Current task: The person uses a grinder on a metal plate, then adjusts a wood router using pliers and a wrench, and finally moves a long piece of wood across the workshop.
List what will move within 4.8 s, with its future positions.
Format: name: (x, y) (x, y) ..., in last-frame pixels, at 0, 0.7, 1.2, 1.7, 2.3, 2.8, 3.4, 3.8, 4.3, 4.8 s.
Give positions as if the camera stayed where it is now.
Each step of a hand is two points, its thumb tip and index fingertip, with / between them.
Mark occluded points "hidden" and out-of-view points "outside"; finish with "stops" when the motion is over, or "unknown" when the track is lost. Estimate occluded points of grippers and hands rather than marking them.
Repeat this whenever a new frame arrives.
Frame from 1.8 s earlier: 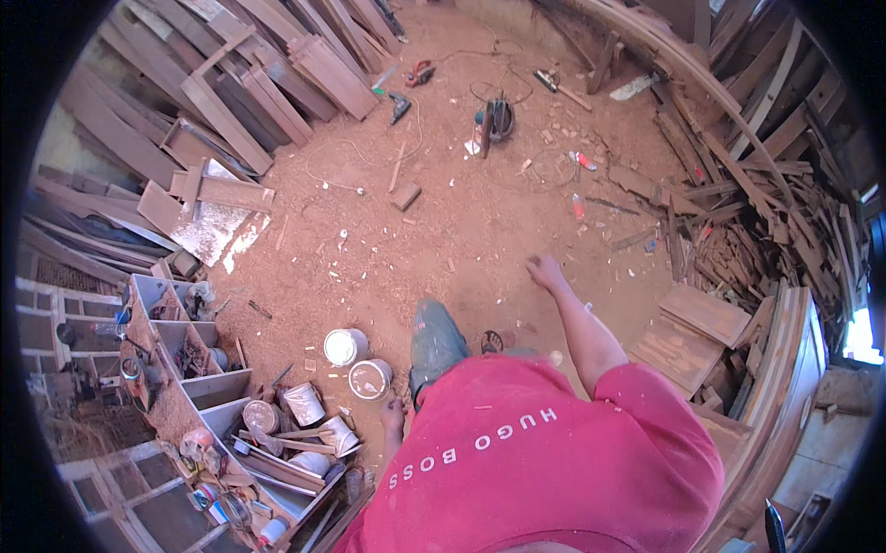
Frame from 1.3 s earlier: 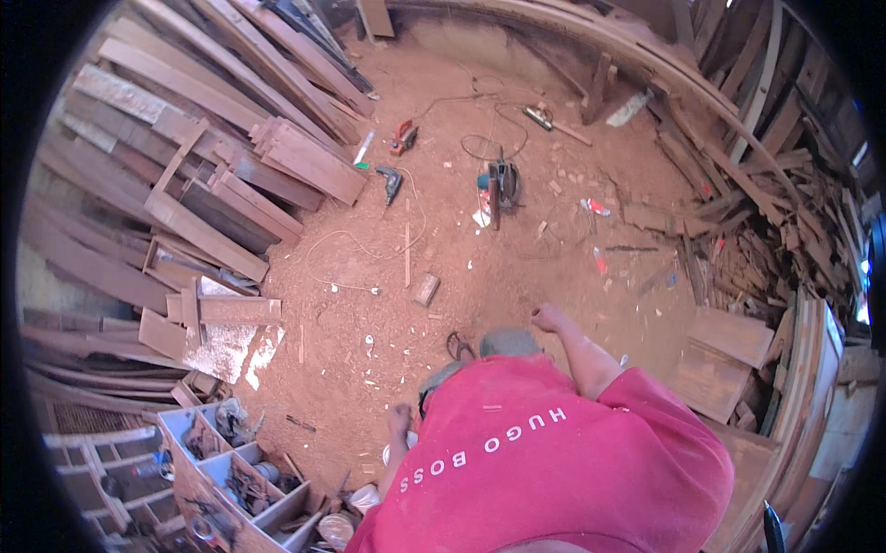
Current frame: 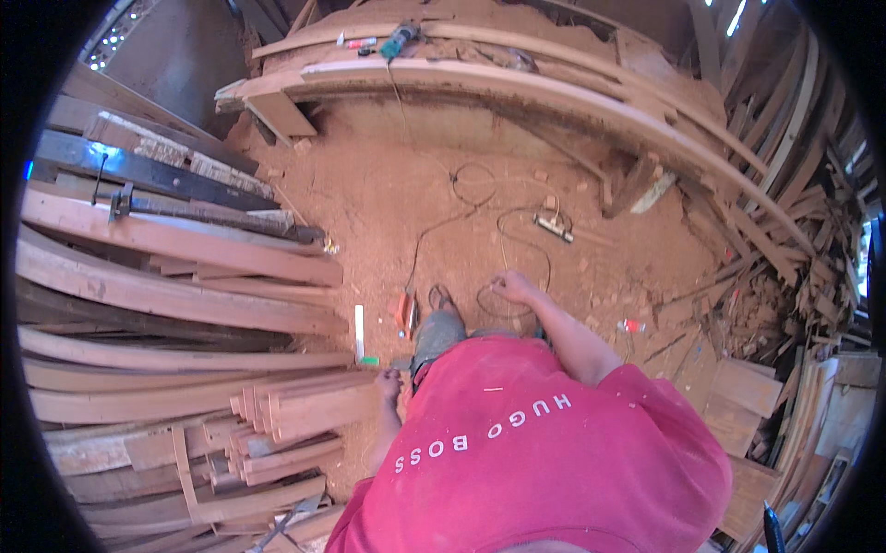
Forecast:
teal and silver trim router with wooden fence: (399, 40) (399, 40) (399, 40) (398, 41) (396, 41) (389, 12) (466, 113) (569, 374) outside outside
black Y-shaped socket wrench: (496, 59) (496, 59) (460, 67) (459, 49) (380, 170) (308, 225) (290, 299) (311, 406) (311, 431) outside
left hand: (394, 367)/(393, 367) (347, 219)/(345, 224) (335, 113)/(335, 118) (386, 49)/(385, 57) (403, 40)/(405, 51) (405, 25)/(416, 41) (475, 92)/(489, 125) (591, 356)/(589, 379) outside outside
right hand: (491, 285)/(494, 278) (474, 136)/(480, 139) (464, 73)/(464, 70) (454, 55)/(460, 51) (379, 179)/(375, 190) (320, 228)/(314, 233) (309, 306)/(304, 295) (326, 394)/(321, 388) (324, 415)/(318, 403) outside

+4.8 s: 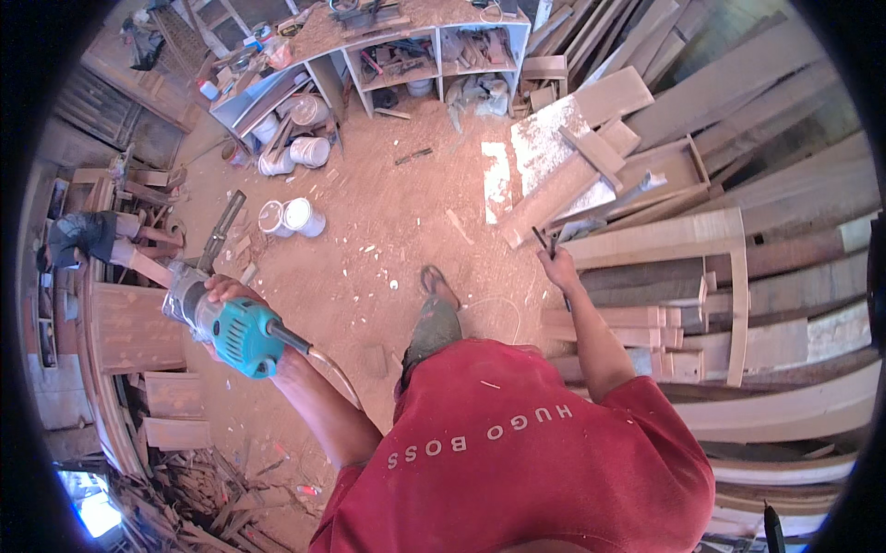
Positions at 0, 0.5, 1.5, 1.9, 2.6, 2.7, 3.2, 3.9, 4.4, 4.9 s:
teal and silver trim router with wooden fence: (215, 317) (249, 80) (371, 183) (358, 185) (372, 166) (380, 165) (391, 168) (389, 164) (398, 168) (398, 168)
black Y-shaped socket wrench: (548, 249) (491, 106) (400, 144) (406, 161) (391, 164) stops
pincer pliers with black and orange handles: (413, 156) (413, 156) (413, 156) (413, 156) (413, 156) (413, 156) (401, 165) (391, 125) (386, 171) (380, 192)
left hand: (207, 354)/(205, 287) (233, 83)/(253, 57) (358, 180)/(364, 181) (346, 177)/(345, 183) (376, 158)/(368, 164) (386, 156)/(374, 164) (399, 162)/(384, 170) (401, 163)/(389, 172) (408, 177)/(399, 182) (391, 197)/(387, 198)
right hand: (538, 252)/(546, 254) (497, 142)/(506, 151) (413, 170)/(412, 170) (414, 178)/(414, 178) (415, 160)/(414, 157) (416, 162)/(416, 159) (418, 163)/(417, 161) (400, 131)/(395, 131) (401, 169)/(385, 172) (414, 163)/(408, 164)

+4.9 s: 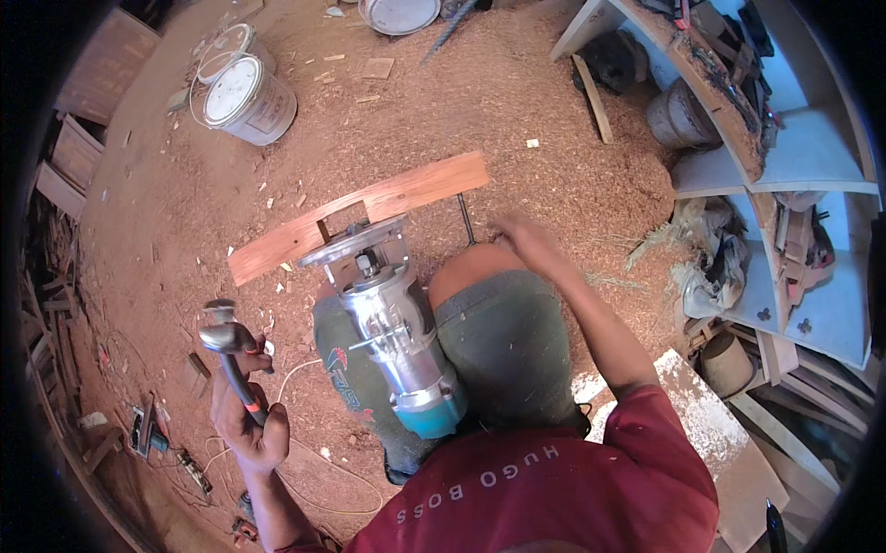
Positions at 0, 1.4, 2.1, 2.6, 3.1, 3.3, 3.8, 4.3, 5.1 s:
black Y-shaped socket wrench: (468, 227) (529, 224) (552, 212) (572, 216) (587, 225) (589, 226) (587, 230) stops
pincer pliers with black and orange handles: (241, 380) (298, 382) (299, 380) (300, 381) (299, 378) (303, 382) (300, 380) (300, 380) (309, 396)
left hand: (274, 404)/(261, 389) (285, 409)/(273, 411) (282, 411)/(273, 407) (281, 407)/(275, 406) (280, 399)/(276, 392) (291, 407)/(283, 398) (289, 415)/(278, 411) (284, 411)/(279, 415) (309, 441)/(294, 419)
right hand: (501, 239)/(493, 222) (523, 228)/(527, 219) (546, 212)/(548, 217) (566, 215)/(574, 214) (578, 222)/(592, 223) (581, 223)/(595, 224) (581, 229)/(593, 228) (586, 236)/(595, 234) (581, 235)/(588, 230)

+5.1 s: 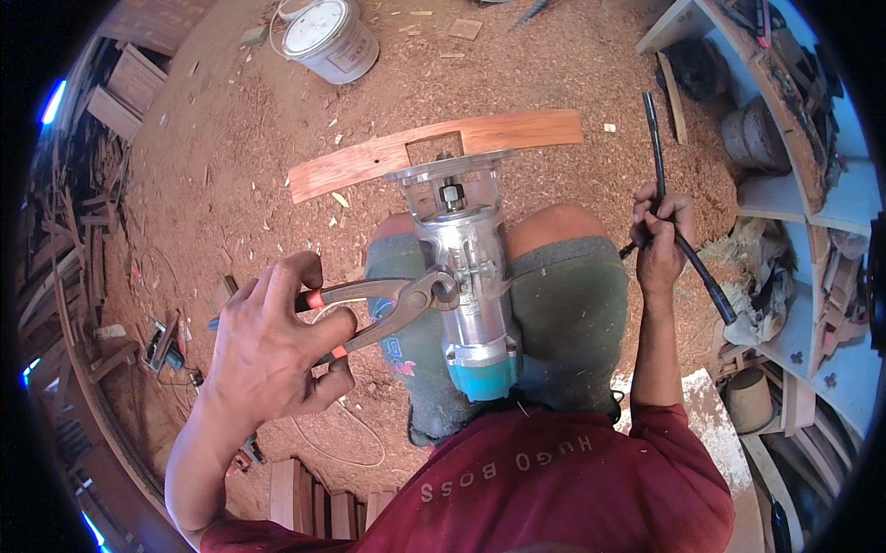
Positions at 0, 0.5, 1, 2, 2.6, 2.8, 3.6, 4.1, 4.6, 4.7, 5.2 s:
black Y-shaped socket wrench: (660, 217) (656, 220) (667, 242) (655, 298) (652, 303) (651, 305) (649, 308) (668, 308) (667, 288) (667, 287) (668, 295)
pincer pliers with black and orange handles: (349, 315) (346, 314) (347, 308) (346, 293) (336, 292) (338, 292) (338, 289) (341, 285) stops
left hand: (337, 364)/(327, 335) (342, 365)/(311, 335) (320, 348)/(339, 305) (315, 337)/(381, 237) (309, 335)/(381, 230) (310, 338)/(389, 230) (318, 315)/(369, 219) (315, 313)/(366, 217) (319, 305)/(366, 213) (319, 307)/(365, 212) (320, 309)/(365, 220)
right hand: (653, 217)/(661, 213) (649, 219)/(656, 215) (665, 241)/(667, 195) (642, 314)/(621, 285) (637, 318)/(615, 294) (636, 323)/(614, 297) (632, 314)/(612, 301) (621, 328)/(612, 300) (633, 288)/(611, 285) (619, 309)/(610, 282) (626, 301)/(613, 288)

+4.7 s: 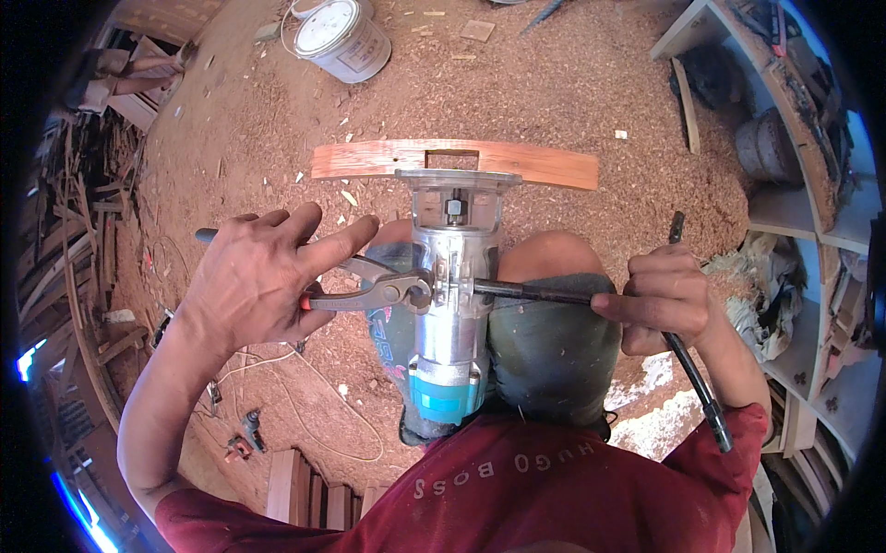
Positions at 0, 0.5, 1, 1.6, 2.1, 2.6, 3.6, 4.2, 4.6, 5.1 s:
black Y-shaped socket wrench: (660, 307) (661, 315) (662, 319) (664, 314) (659, 302) (659, 294) (658, 299) (670, 299) (713, 246) (608, 205)
pincer pliers with black and orange handles: (336, 282) (335, 285) (335, 287) (334, 282) (334, 281) (336, 280) (334, 279) (338, 277) (277, 302) (290, 204)
left hand: (313, 308)/(359, 219) (314, 310)/(359, 226) (316, 313)/(359, 230) (317, 313)/(363, 227) (318, 309)/(362, 228) (319, 305)/(363, 226) (322, 302)/(362, 226) (334, 303)/(366, 224) (293, 273)/(278, 220) (330, 218)/(334, 217)
right hand: (609, 327)/(601, 298) (616, 319)/(603, 306) (625, 323)/(600, 310) (633, 323)/(602, 305) (643, 303)/(604, 301) (644, 323)/(608, 296) (638, 307)/(604, 295) (635, 303)/(602, 294) (690, 281)/(682, 258) (603, 217)/(607, 180)

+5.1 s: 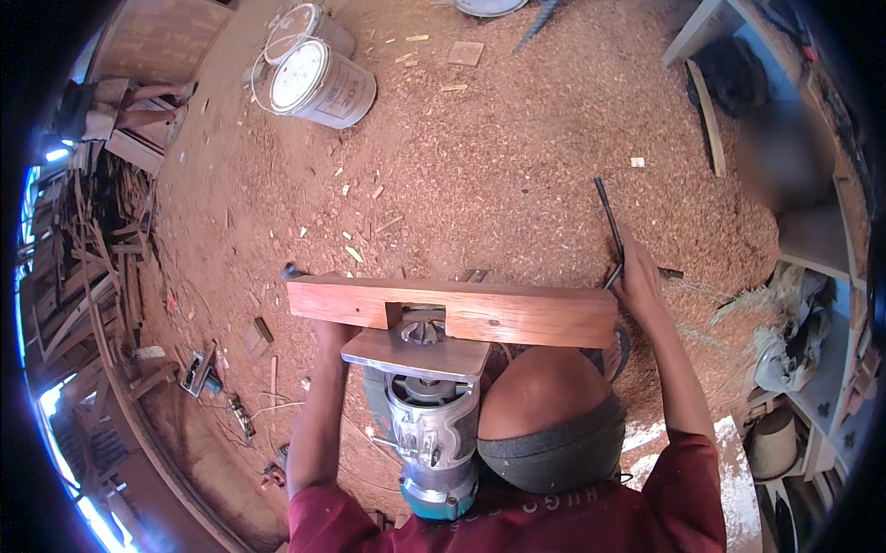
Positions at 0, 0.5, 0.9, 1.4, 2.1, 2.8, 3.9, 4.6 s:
teal and silver trim router with wooden fence: (432, 412) (432, 412) (432, 412) (442, 342) (274, 463) hidden hidden hidden
black Y-shaped socket wrench: (623, 263) (518, 278) (544, 263) (664, 235) (511, 233) hidden hidden hidden
pincer pliers with black and orange handles: (293, 274) (455, 256) (509, 240) (647, 198) (502, 196) hidden hidden hidden
left hand: (333, 287)/(338, 284) (445, 232)/(457, 250) (437, 251)/(446, 249) (471, 422)/(422, 296) (282, 491)/(315, 443) unknown
right hand: (620, 265)/(623, 225) (506, 294)/(518, 258) (526, 277)/(544, 246) (647, 244)/(670, 211) outside unknown

